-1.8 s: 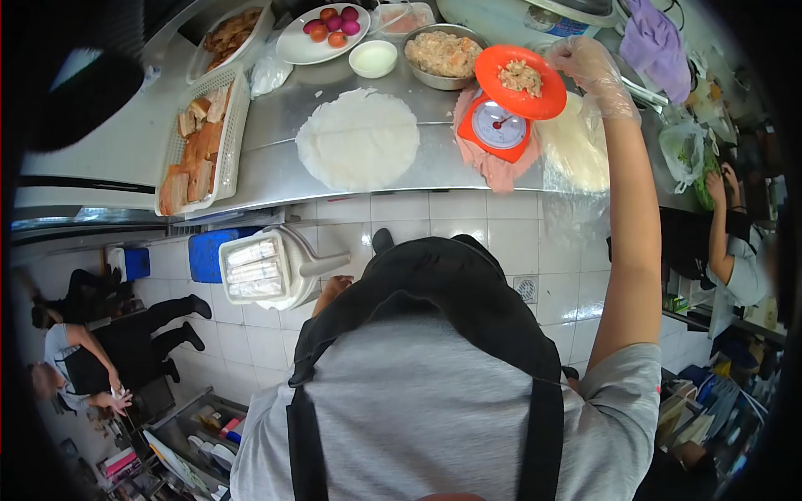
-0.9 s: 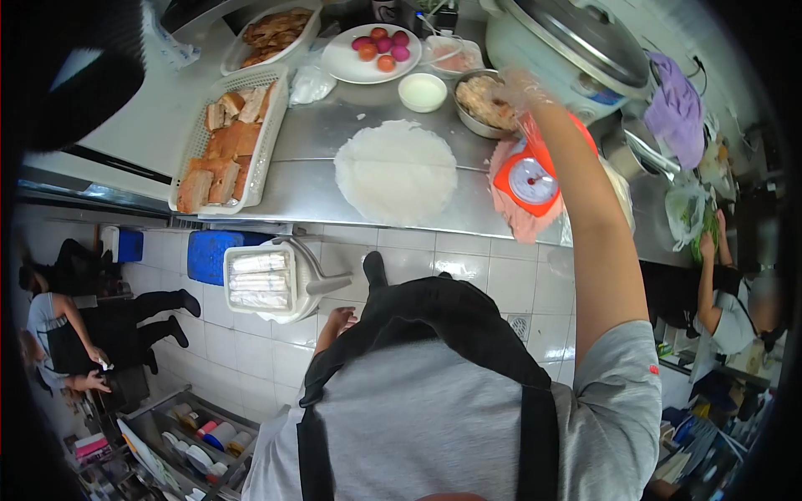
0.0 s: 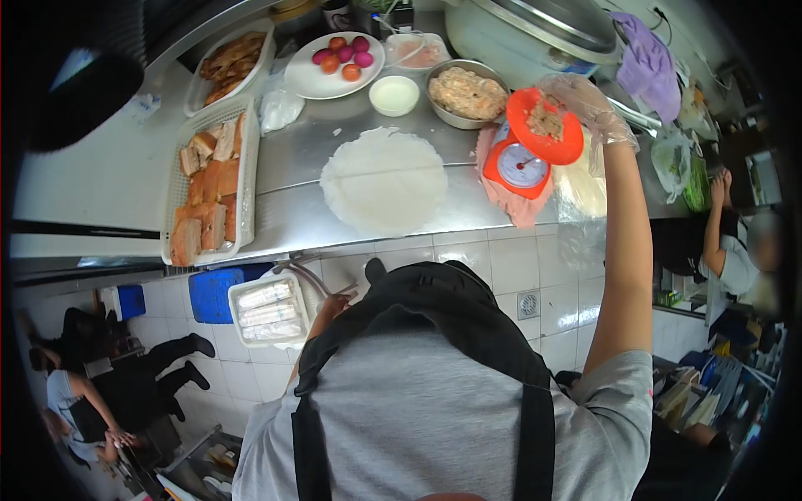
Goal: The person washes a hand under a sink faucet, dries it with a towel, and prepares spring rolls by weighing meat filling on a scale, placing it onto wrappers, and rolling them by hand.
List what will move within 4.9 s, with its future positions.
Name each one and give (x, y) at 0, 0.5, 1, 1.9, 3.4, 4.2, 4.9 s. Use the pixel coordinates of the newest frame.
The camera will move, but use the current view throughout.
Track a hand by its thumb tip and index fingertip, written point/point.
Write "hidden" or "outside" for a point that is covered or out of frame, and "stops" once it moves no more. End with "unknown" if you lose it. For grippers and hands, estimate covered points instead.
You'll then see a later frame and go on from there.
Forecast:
portion of meat filling: (545, 120) (545, 120) (545, 120) (545, 120) (532, 114) (366, 175) (359, 176)
left hand: (349, 295)/(354, 291) (375, 276)/(379, 273) (369, 307)/(371, 305) outside (370, 244)/(376, 227) (351, 211)/(355, 193) (348, 180)/(347, 167)
right hand: (542, 90)/(542, 96) (576, 112)/(570, 105) (574, 112)/(572, 100) (568, 98)/(561, 90) (543, 103)/(521, 87) (362, 188)/(363, 167) (354, 188)/(350, 161)

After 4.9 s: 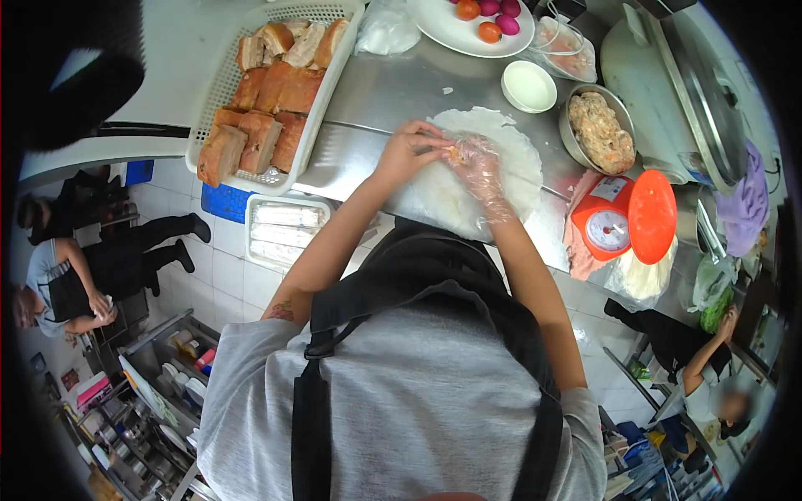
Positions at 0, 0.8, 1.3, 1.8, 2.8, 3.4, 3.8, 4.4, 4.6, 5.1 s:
portion of meat filling: (454, 153) (448, 153) (456, 158) (468, 163) (464, 161) (478, 166) (488, 168) stops
left hand: (444, 158)/(450, 144) (437, 155)/(446, 141) (438, 161)/(451, 142) (440, 161)/(451, 145) (447, 164)/(453, 147) (456, 168)/(463, 151) (479, 171)/(484, 162) (484, 175)/(490, 162) (484, 176)/(490, 161) (495, 184)/(500, 169)
right hand: (442, 163)/(451, 133) (435, 162)/(445, 139) (459, 168)/(461, 151) (484, 180)/(486, 159) (468, 175)/(469, 154) (494, 187)/(499, 161) (507, 184)/(511, 167) (487, 178)/(494, 162) (498, 182)/(501, 166) (516, 184)/(522, 168)

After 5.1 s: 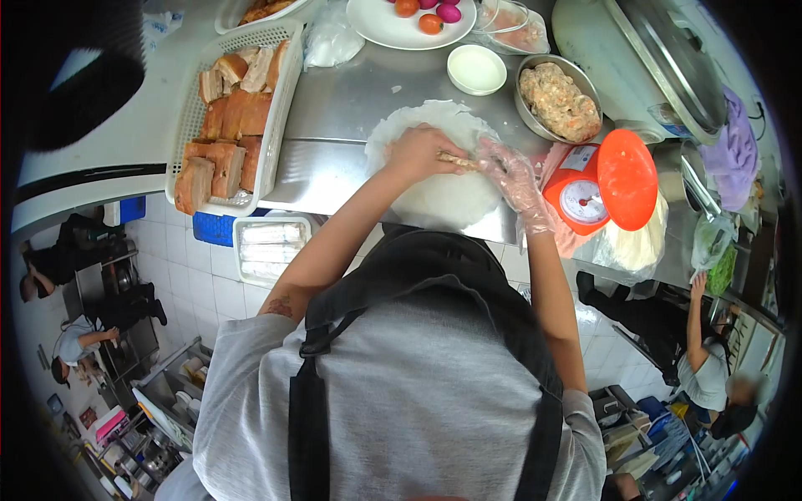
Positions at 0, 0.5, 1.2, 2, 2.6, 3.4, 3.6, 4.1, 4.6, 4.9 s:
portion of meat filling: (446, 158) (457, 160) (460, 162) (420, 156) (420, 152) (414, 155) (407, 152) (404, 151) (421, 155) (425, 156)
left hand: (454, 173)/(457, 156) (465, 173)/(467, 160) (470, 178)/(475, 162) (391, 166)/(389, 135) (387, 156)/(388, 142) (389, 158)/(394, 141) (387, 158)/(391, 139) (377, 155)/(380, 141) (380, 154)/(385, 140) (401, 161)/(407, 145)
right hand: (475, 169)/(479, 152) (474, 176)/(480, 159) (485, 185)/(491, 155) (428, 170)/(432, 140) (405, 160)/(405, 142) (396, 161)/(405, 150) (394, 159)/(403, 145) (384, 157)/(391, 144) (409, 164)/(413, 148) (423, 164)/(427, 152)

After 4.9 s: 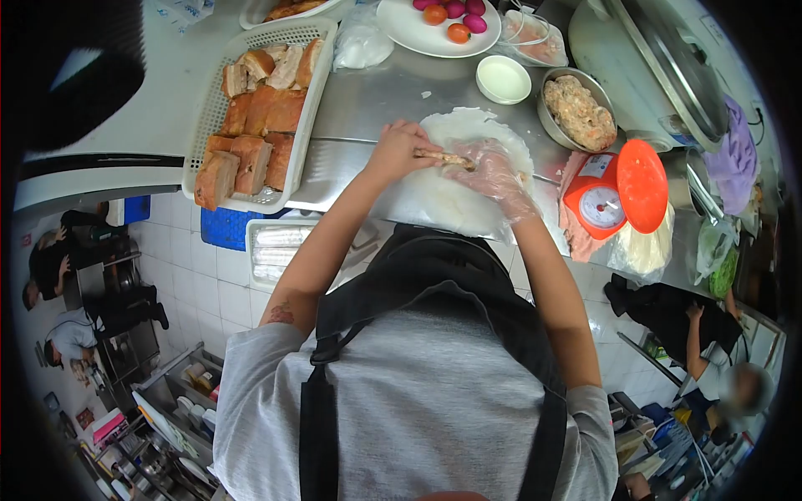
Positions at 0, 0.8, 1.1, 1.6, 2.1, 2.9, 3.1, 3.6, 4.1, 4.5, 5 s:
portion of meat filling: (456, 160) (444, 157) (440, 157) (473, 165) (450, 160) (466, 163) (469, 164) (484, 167) (491, 168) (493, 171) (482, 166)
left hand: (433, 165)/(439, 149) (413, 156)/(414, 144) (404, 157)/(408, 151) (400, 154)/(404, 147) (396, 162)/(408, 146) (460, 172)/(467, 157) (461, 172)/(466, 158) (491, 179)/(494, 165) (503, 182)/(505, 167) (504, 183)/(508, 169) (487, 178)/(492, 165)
right hand: (455, 168)/(458, 157) (435, 163)/(438, 149) (423, 161)/(426, 149) (408, 160)/(412, 147) (446, 165)/(448, 153) (476, 174)/(479, 160) (489, 179)/(490, 162) (506, 184)/(509, 164) (515, 179)/(521, 168) stops

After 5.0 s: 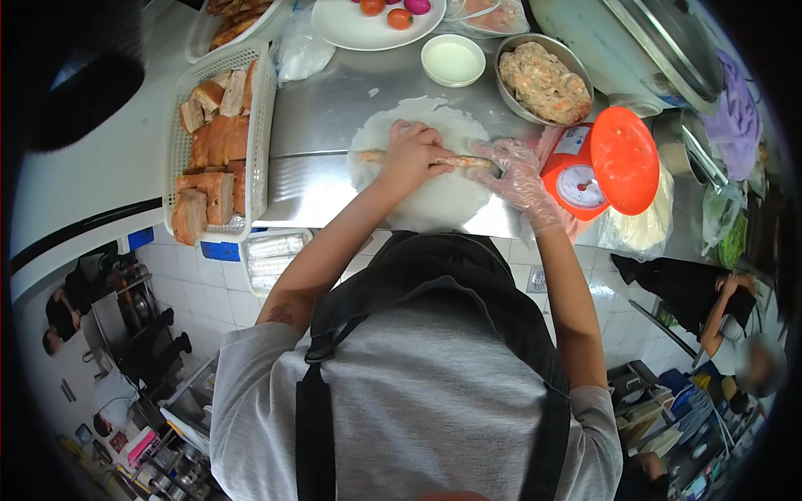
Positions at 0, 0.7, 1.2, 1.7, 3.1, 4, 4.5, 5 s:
portion of meat filling: (439, 160) (417, 161) (395, 155) (384, 161) (391, 168) (410, 161) stops
round white spring roll wrapper: (421, 164) (421, 164) (421, 164) (421, 164) (421, 164) (427, 164) (426, 154) (426, 123)
left hand: (446, 172)/(450, 157) (411, 170)/(416, 154) (384, 168)/(386, 151) (372, 167)/(376, 152) (339, 175)/(339, 169) (386, 198)/(402, 183) (401, 203)/(411, 187) (398, 119)/(397, 105)
right hand: (477, 175)/(478, 151) (428, 170)/(425, 150) (402, 164)/(405, 151) (391, 166)/(394, 152) (444, 175)/(449, 156) (441, 232)/(449, 196) (453, 203)/(459, 191) (476, 135)/(490, 135)

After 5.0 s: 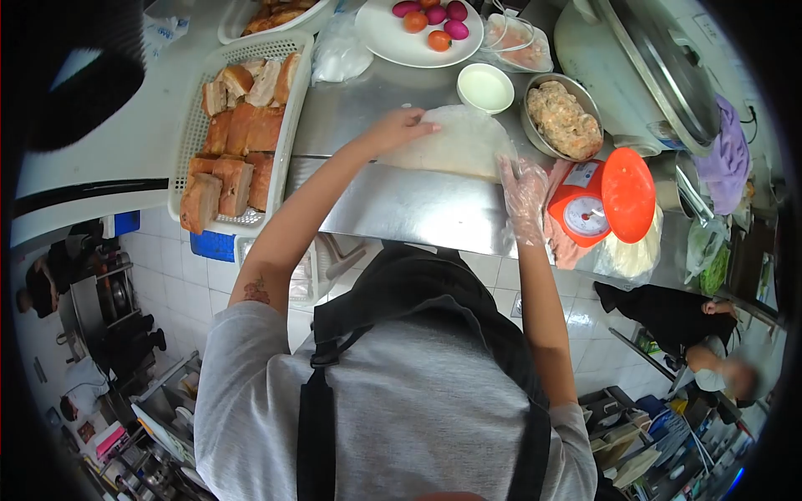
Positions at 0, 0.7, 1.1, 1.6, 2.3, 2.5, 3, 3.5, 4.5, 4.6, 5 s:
portion of meat filling: (441, 167) (456, 170) (463, 172) (460, 173) (420, 173) (449, 181) (418, 184) (428, 184) (437, 189) stops
round white spring roll wrapper: (449, 144) (457, 146) (453, 146) (456, 147) (454, 150) (451, 155) (436, 159) (443, 159) (445, 164) stops
left hand: (431, 136)/(429, 123) (408, 149)/(428, 102) (391, 152)/(419, 98) (415, 135)/(409, 95) (423, 139)/(411, 96) (420, 146)/(413, 98) (409, 167)/(412, 112) (427, 169)/(421, 103) (430, 181)/(435, 112) (428, 180)/(438, 116) (460, 177)/(476, 135)
right hand: (502, 160)/(512, 162) (455, 165)/(446, 149) (418, 162)/(414, 149) (406, 168)/(407, 155) (413, 181)/(416, 162) (393, 188)/(394, 169) (433, 194)/(431, 176) (451, 193)/(458, 175) (483, 209)/(482, 190) (495, 212)/(497, 189) (490, 211)/(510, 175)

